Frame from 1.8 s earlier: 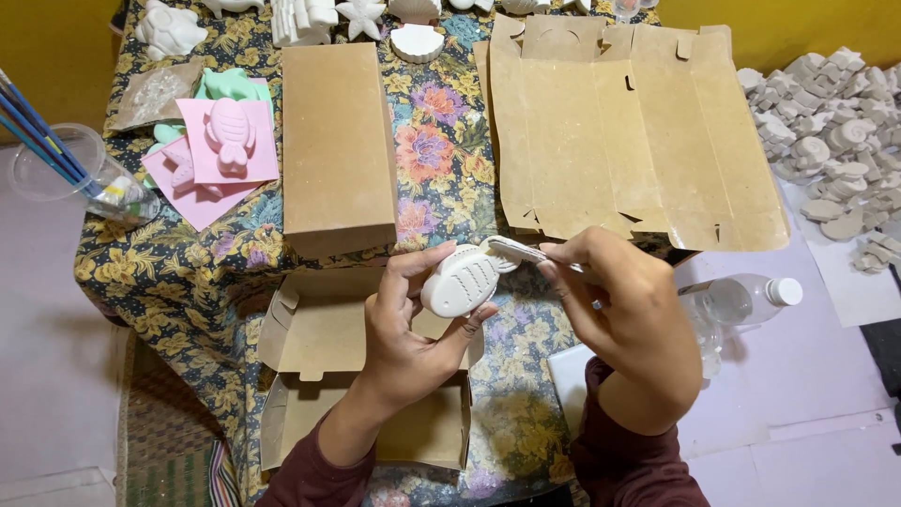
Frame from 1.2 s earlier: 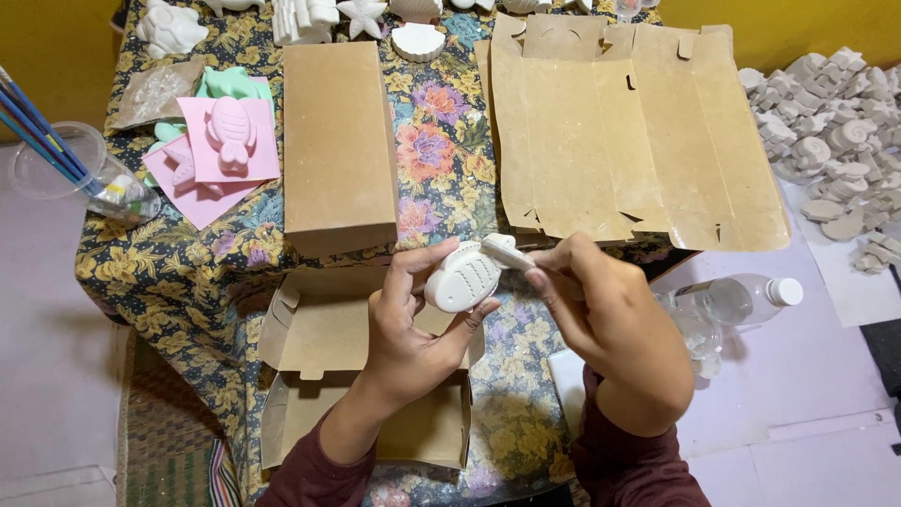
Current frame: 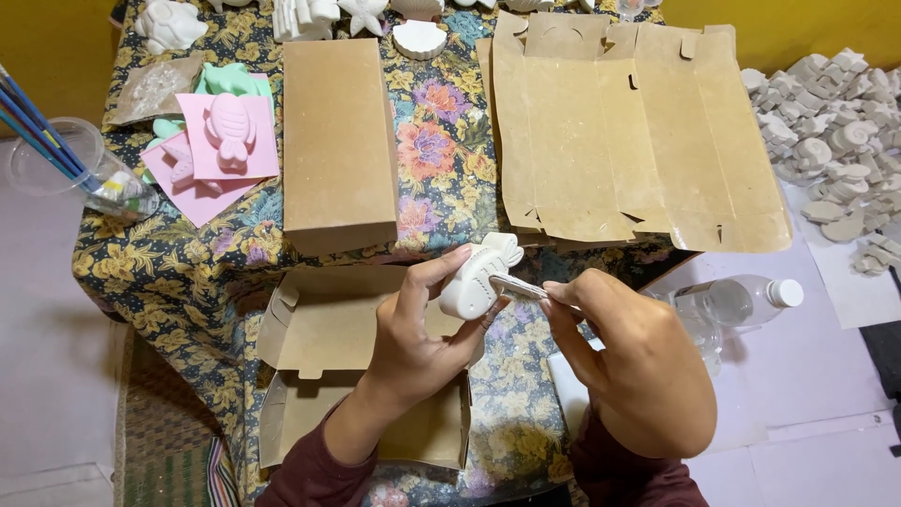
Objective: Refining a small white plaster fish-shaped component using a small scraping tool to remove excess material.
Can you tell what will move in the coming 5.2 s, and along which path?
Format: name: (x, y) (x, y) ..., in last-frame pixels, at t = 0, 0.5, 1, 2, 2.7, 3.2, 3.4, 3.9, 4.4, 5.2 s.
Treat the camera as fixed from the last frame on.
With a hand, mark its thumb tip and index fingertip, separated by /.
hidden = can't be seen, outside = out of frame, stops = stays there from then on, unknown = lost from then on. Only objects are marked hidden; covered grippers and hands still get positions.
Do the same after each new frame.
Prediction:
white plaster fish: (479, 277) (488, 276) (486, 276) (482, 262) (484, 265) (482, 267) (481, 266) (482, 261) (494, 274) (474, 309)
small metal scraping tool: (532, 290) (559, 262) (555, 266) (526, 284) (524, 284) (539, 257) (535, 266) (521, 293) (555, 278) (512, 295)
left hand: (501, 311)/(460, 253) (503, 314)/(479, 239) (489, 310)/(483, 240) (455, 281)/(466, 223) (460, 285)/(470, 228) (472, 291)/(469, 234) (474, 293)/(467, 231) (474, 289)/(464, 228) (486, 305)/(479, 250) (445, 284)/(494, 278)
right hand: (550, 308)/(565, 309) (577, 274)/(578, 262) (583, 269)/(571, 267) (539, 283)/(548, 291) (550, 292)/(551, 279) (561, 264)/(556, 259) (557, 272)/(551, 261) (542, 303)/(542, 298) (510, 299)/(518, 246) (514, 300)/(524, 288)

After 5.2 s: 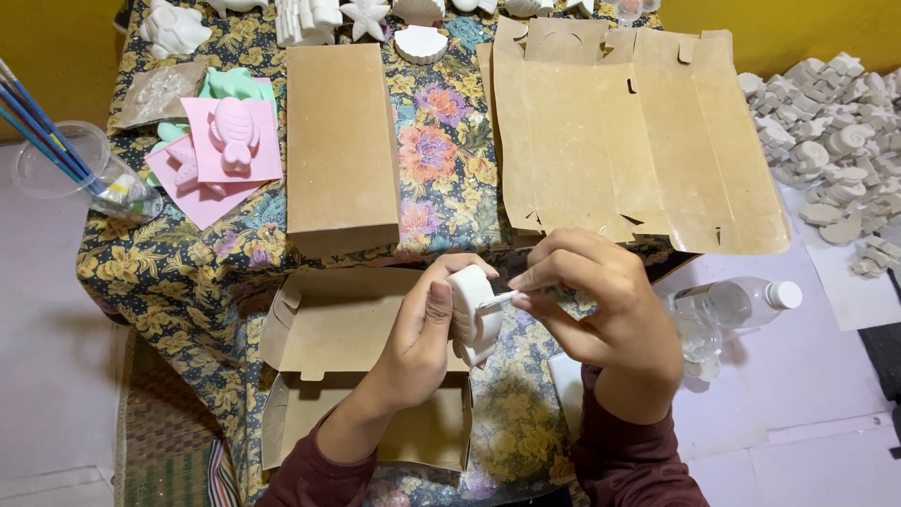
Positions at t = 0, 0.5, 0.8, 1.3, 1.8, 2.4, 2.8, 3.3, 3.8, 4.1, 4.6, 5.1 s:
white plaster fish: (474, 310) (474, 316) (474, 319) (481, 274) (477, 275) (487, 293) (475, 274) (471, 276) (476, 279) (483, 293) (478, 291) (474, 309)
small metal scraping tool: (512, 296) (503, 254) (502, 284) (529, 245) (513, 254) (527, 273) (523, 272) (510, 300) (530, 275) (525, 304) (513, 298) (509, 299)
left hand: (446, 285)/(494, 279) (434, 276)/(467, 260) (449, 276)/(460, 252) (452, 269)/(495, 261) (443, 268)/(486, 257) (461, 285)/(492, 289) (445, 264)/(491, 273) (442, 256)/(483, 262) (449, 270)/(487, 273) (454, 280)/(503, 270) (450, 277)/(490, 251) (447, 285)/(500, 281)
right hand: (514, 301)/(524, 290) (502, 259)/(508, 257) (476, 352)/(469, 271) (533, 255)/(504, 221) (520, 263)/(529, 270) (488, 333)/(491, 251) (497, 346)/(499, 247) (518, 297)/(524, 306) (538, 278)/(546, 284) (533, 297)/(541, 304) (519, 293)/(527, 311) (520, 294)/(528, 311)

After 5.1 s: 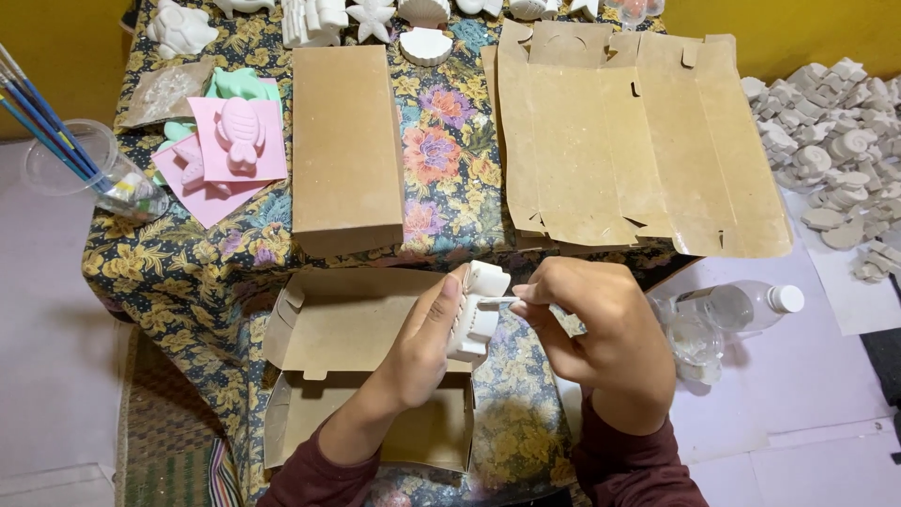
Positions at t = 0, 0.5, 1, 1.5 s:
small metal scraping tool: (512, 300) (512, 284) (508, 281) (547, 289)
left hand: (451, 286)/(503, 282) (458, 278)/(508, 294) stops
right hand: (524, 296)/(532, 312) (527, 278)/(532, 303) (522, 276)/(528, 301) (553, 286)/(556, 293)

